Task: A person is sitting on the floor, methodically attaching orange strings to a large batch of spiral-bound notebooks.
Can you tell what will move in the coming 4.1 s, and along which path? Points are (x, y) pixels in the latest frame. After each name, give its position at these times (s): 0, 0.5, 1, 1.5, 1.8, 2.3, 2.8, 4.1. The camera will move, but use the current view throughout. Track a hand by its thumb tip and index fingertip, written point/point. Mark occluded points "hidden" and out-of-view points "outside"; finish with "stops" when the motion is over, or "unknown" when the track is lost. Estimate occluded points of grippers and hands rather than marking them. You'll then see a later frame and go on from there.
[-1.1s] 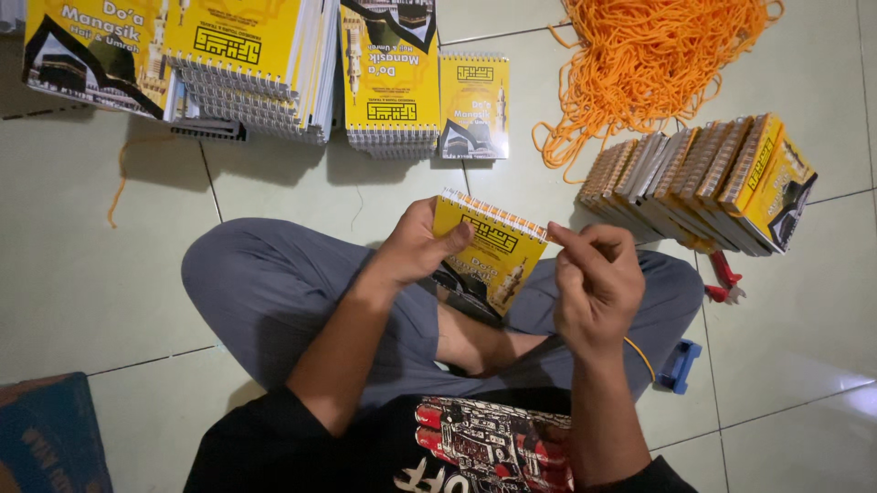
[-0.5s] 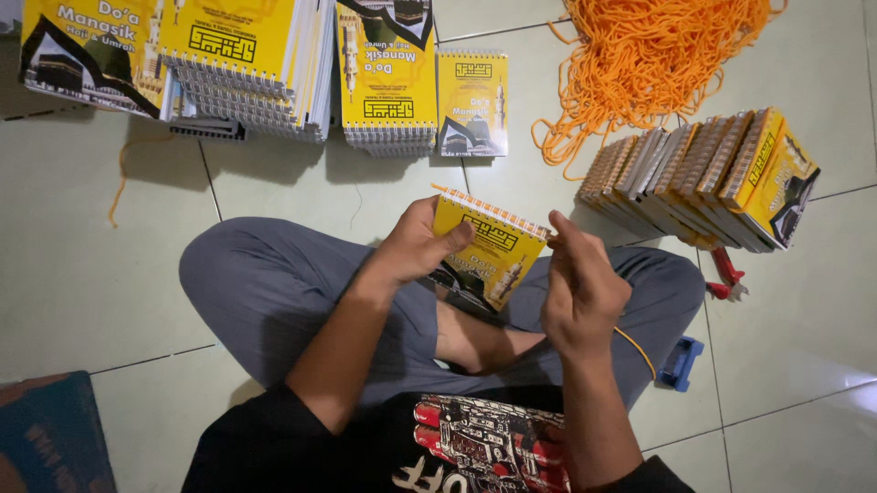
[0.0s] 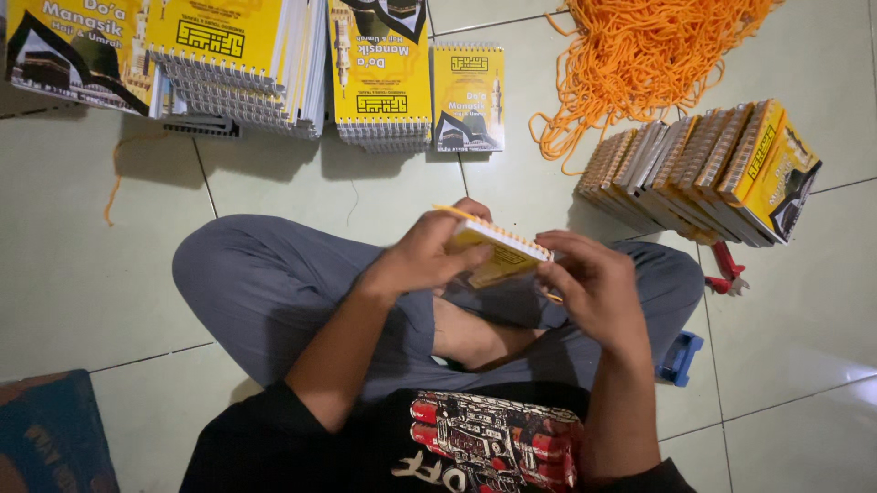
small spiral notebook with yellow front and blue-black back: (499, 255) (535, 201) (520, 223) stops
single orange string: (528, 245) (526, 241) (518, 317) (569, 315) (574, 304) (551, 262) (548, 250) (525, 263)
left hand: (492, 256)/(492, 230) (446, 219)/(491, 237) (579, 338)/(589, 321) (513, 299)/(509, 317) (528, 279)/(546, 273) (527, 250)/(540, 250) (551, 265)/(558, 260) (531, 313)/(529, 319)
right hand: (540, 273)/(539, 255) (556, 282)/(565, 263) (581, 343)/(571, 350) (637, 352)/(633, 362) (724, 356)/(695, 359) (574, 275)/(585, 256) (561, 277)/(563, 264) (561, 326)/(542, 309)

